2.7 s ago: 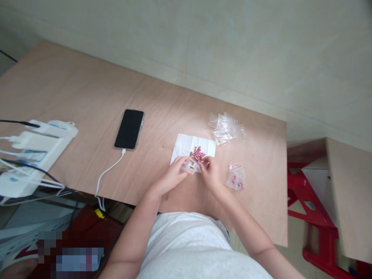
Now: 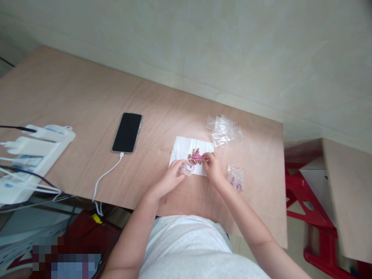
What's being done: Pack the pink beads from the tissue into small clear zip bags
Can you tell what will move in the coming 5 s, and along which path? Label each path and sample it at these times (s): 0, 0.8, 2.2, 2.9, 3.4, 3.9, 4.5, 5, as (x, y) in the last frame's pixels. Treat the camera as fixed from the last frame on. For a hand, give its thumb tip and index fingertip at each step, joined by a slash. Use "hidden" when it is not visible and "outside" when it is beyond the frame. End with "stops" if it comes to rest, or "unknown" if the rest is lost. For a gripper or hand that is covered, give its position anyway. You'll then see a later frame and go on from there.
small clear zip bag: (187, 168) (187, 167) (187, 167) (190, 165) (187, 166) (191, 166) (194, 166) (200, 175)
left hand: (186, 173)/(188, 162) (187, 173)/(190, 162) (190, 172)/(191, 161) (193, 172)/(190, 162) (190, 168)/(192, 159) (190, 173)/(192, 159) (192, 173)/(192, 161) (192, 187)/(191, 175)
right hand: (204, 159)/(201, 158) (205, 163)/(203, 159) (203, 161)/(202, 162) (206, 161)/(205, 162) (205, 162)/(205, 163) (204, 163)/(203, 163) (201, 177)/(199, 174) (215, 175)/(214, 169)

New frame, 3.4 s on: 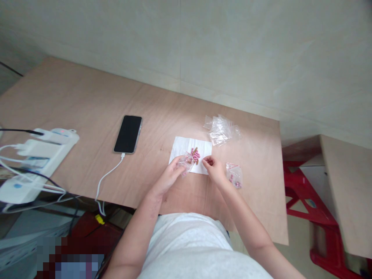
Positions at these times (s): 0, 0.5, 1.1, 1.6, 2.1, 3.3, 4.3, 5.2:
small clear zip bag: (185, 164) (189, 164) (192, 164) (197, 172) (197, 183) (192, 178) (194, 187) (191, 190)
left hand: (188, 165)/(190, 157) (189, 171)/(190, 158) (190, 171)/(190, 159) (190, 183)/(188, 172) (196, 173)/(196, 172) (188, 169)/(188, 173) (197, 180)/(191, 186) (197, 177)/(194, 184)
right hand: (203, 160)/(203, 162) (201, 160)/(200, 161) (198, 173)/(196, 171) (211, 171)/(210, 165) (208, 174)/(208, 164) (195, 174)/(195, 174) (198, 175)/(200, 176) (196, 177)/(198, 176)

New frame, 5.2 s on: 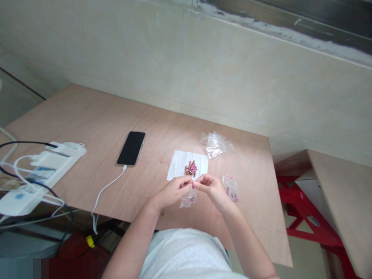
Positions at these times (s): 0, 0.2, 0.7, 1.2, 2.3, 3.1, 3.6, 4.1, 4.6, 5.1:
small clear zip bag: (189, 197) (193, 191) (197, 186) (198, 187) (221, 177) stops
small clear zip bag: hidden hidden hidden hidden hidden (204, 179) (198, 184) (194, 197) (196, 191) (190, 188)
left hand: (195, 185)/(192, 192) (194, 183)/(192, 189) (192, 182)/(192, 186) (193, 180)/(193, 183) (185, 178)/(186, 184) (193, 175)/(196, 177) (193, 183)/(189, 188) (195, 189)/(191, 195) (194, 193)/(189, 198) (184, 190)/(189, 183)
right hand: (194, 184)/(195, 185) (200, 181)/(200, 182) (202, 178)/(202, 179) (201, 175)/(203, 179) unknown

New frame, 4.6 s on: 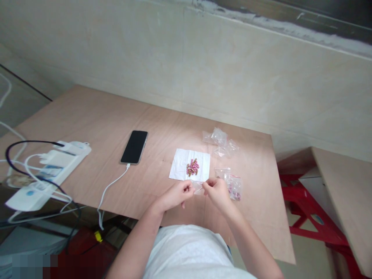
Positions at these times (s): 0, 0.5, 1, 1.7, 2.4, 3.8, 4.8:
small clear zip bag: (198, 188) (191, 185) (191, 191) (187, 180) (180, 170) stops
left hand: (195, 190)/(190, 194) (186, 187)/(191, 180) (186, 187)/(190, 186) (187, 185)/(190, 178) (182, 175)/(183, 169) (185, 175)/(186, 169) (186, 174)/(186, 168)
right hand: (204, 183)/(203, 191) (193, 192)/(195, 194) (192, 188)/(195, 193) (193, 177)/(194, 184) (198, 160)/(194, 161) (190, 165)/(189, 165) (195, 158)/(193, 159)

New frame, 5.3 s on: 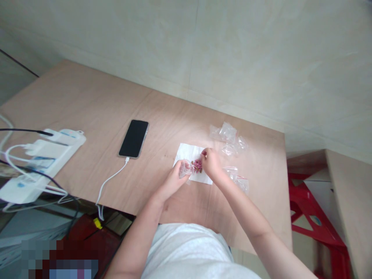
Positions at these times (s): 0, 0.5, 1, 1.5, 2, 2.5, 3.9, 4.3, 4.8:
left hand: (190, 174)/(190, 168) (191, 174)/(192, 167) (190, 173)/(190, 168) (192, 175)/(194, 168) (190, 175)/(190, 170) (190, 175)/(191, 170) (196, 178)/(198, 171) stops
right hand: (203, 156)/(201, 156) (201, 162)/(196, 159) (202, 161)/(201, 161) (194, 170)/(190, 169) (205, 166)/(202, 163) (204, 166)/(204, 166) (198, 175)/(194, 172) (206, 168)/(204, 164) (198, 172)/(194, 169)

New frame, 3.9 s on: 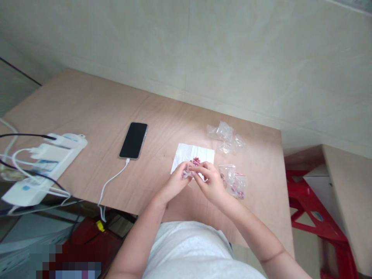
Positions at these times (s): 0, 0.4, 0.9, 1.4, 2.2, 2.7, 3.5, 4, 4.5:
small clear zip bag: (188, 172) (188, 171) (188, 171) (187, 171) (189, 171) (193, 175) (199, 182) (200, 183) (202, 188)
left hand: (193, 175)/(195, 169) (191, 175)/(192, 170) (192, 176)/(194, 169) (189, 176)/(191, 170) (192, 176)/(194, 168) (197, 185)/(194, 171) (188, 191)/(188, 183) (188, 186)/(188, 182) (196, 183)/(195, 182)
right hand: (195, 172)/(191, 170) (204, 166)/(202, 163) (195, 169)/(191, 167) (201, 163)/(199, 162) (197, 169)/(194, 169) (204, 178)/(200, 177) (214, 181)/(216, 171) (213, 179)/(213, 174) (208, 179)/(209, 182)

